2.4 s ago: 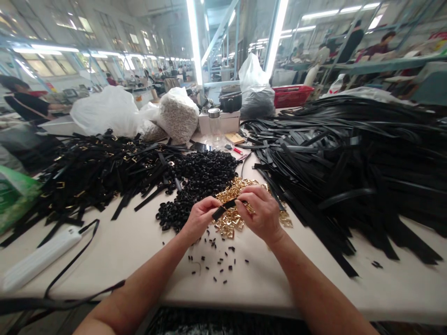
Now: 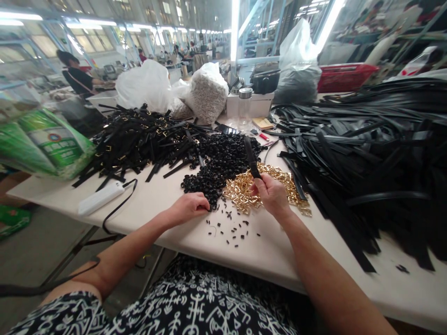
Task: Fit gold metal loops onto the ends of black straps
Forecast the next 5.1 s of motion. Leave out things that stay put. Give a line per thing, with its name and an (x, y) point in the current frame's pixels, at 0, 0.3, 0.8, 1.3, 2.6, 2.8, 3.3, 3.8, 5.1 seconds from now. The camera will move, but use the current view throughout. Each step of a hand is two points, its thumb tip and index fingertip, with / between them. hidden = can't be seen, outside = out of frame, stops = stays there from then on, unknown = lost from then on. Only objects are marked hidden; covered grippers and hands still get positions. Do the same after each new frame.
short black strap: (252, 161) (249, 163) (256, 159) (251, 163) (239, 172) (240, 173) (241, 179) (240, 184) (242, 179)
left hand: (206, 210)/(208, 213) (209, 207)/(210, 210) (212, 206)/(214, 209) (219, 205)/(216, 209) (241, 183)/(238, 178) (243, 185)/(240, 181) (241, 188)/(238, 185) (241, 186)/(239, 187) (242, 187)/(241, 183)
right hand: (255, 178)/(254, 184) (253, 180)/(252, 188) (258, 177)/(256, 184) (254, 180)/(254, 190) (245, 188)/(248, 197) (246, 188)/(248, 194) (245, 193)/(248, 201) (242, 194)/(247, 202) (244, 189)/(250, 197)

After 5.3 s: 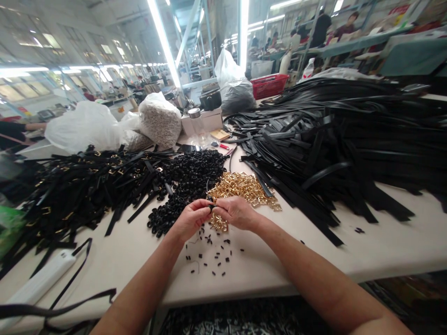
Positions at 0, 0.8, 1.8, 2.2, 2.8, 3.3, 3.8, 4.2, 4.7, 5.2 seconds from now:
short black strap: (209, 198) (210, 199) (209, 199) (207, 197) (210, 200) (208, 199) (196, 191) (198, 188) (199, 189) (205, 195)
left hand: (211, 209)/(211, 205) (210, 203)/(210, 202) (208, 202)/(206, 200) (209, 204)/(207, 203) (209, 204)/(206, 202) (211, 203)/(213, 201) (208, 205)/(210, 203) (209, 206)/(212, 203) (209, 204)/(212, 203) (200, 198)/(203, 198)
right hand: (214, 209)/(224, 216) (213, 206)/(212, 200) (216, 204)/(215, 204) (214, 206)/(215, 208) (217, 202)/(211, 200) (218, 202)/(211, 185) (211, 205)/(206, 200) (210, 206)/(208, 209) (213, 206)/(212, 214) (219, 205)/(224, 213)

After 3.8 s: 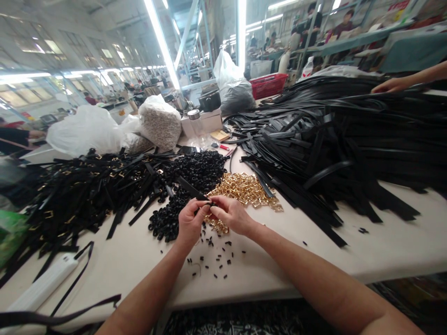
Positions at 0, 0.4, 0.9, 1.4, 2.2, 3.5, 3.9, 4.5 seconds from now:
short black strap: (196, 193) (197, 190) (199, 191) (205, 197) (196, 196) hidden hidden hidden
left hand: (208, 207)/(210, 204) (209, 208)/(212, 205) (209, 206)/(212, 204) (200, 200)/(203, 200) (210, 206)/(210, 204) (85, 173)/(88, 175) (192, 204)/(191, 195) (205, 213)/(208, 207)
right hand: (211, 207)/(206, 202) (211, 208)/(208, 211) (214, 208)/(212, 216) (219, 207)/(224, 215) (215, 207)/(219, 217) unknown

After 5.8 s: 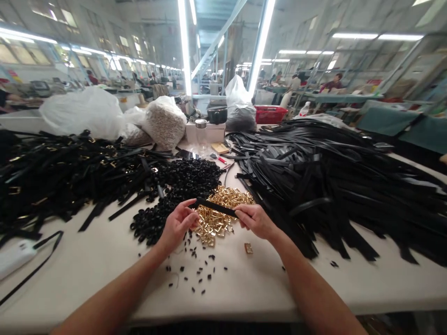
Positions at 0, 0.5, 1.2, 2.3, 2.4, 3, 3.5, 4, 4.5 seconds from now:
short black strap: (217, 207) (211, 221) (222, 216) (223, 217) (224, 213) (215, 228) (217, 231) stops
left hand: (195, 214)/(195, 202) (197, 214)/(196, 205) (206, 228)/(207, 221) unknown
right hand: (236, 213)/(233, 219) (226, 223)/(224, 219) (226, 221)/(222, 220) (238, 204)/(237, 201) (252, 197)/(251, 190) (219, 231)/(217, 223) (215, 234)/(215, 230) (216, 235)/(219, 237) (217, 233)/(219, 235)

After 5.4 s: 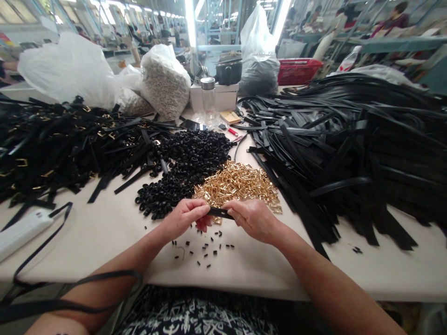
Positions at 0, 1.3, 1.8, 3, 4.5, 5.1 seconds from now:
short black strap: (220, 213) (228, 214) (228, 214) (225, 215) (222, 195) (225, 200)
left hand: (212, 208)/(209, 222) (210, 208)/(207, 221) (209, 209)/(207, 222) (209, 210)/(217, 217) (193, 193)/(192, 196) (196, 196)/(198, 194)
right hand: (228, 211)/(225, 211) (228, 220)/(227, 201) (228, 221)/(228, 200) (225, 221)/(227, 215) (254, 193)/(244, 182) (252, 189)/(246, 180)

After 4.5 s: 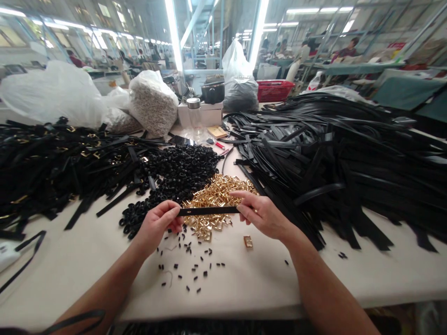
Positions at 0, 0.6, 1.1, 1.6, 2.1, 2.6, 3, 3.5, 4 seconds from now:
short black strap: (209, 210) (212, 215) (216, 221) (230, 211) (254, 192) (249, 191) (237, 191) (201, 201) (197, 209)
left hand: (180, 210)/(179, 213) (183, 213)/(185, 211) (207, 230)/(205, 225) (228, 209)/(221, 215) (253, 243)/(251, 238) (207, 245)/(206, 250) (164, 217)/(168, 216) (170, 205)/(167, 209) (180, 208)/(178, 211)
right hand: (239, 206)/(230, 195) (238, 203)/(232, 194) (220, 223)/(219, 223) (225, 216)/(225, 207) (248, 192)/(250, 195) (244, 191)/(247, 192) (230, 193)/(235, 192) (196, 201)/(199, 202) (190, 210)/(194, 211)

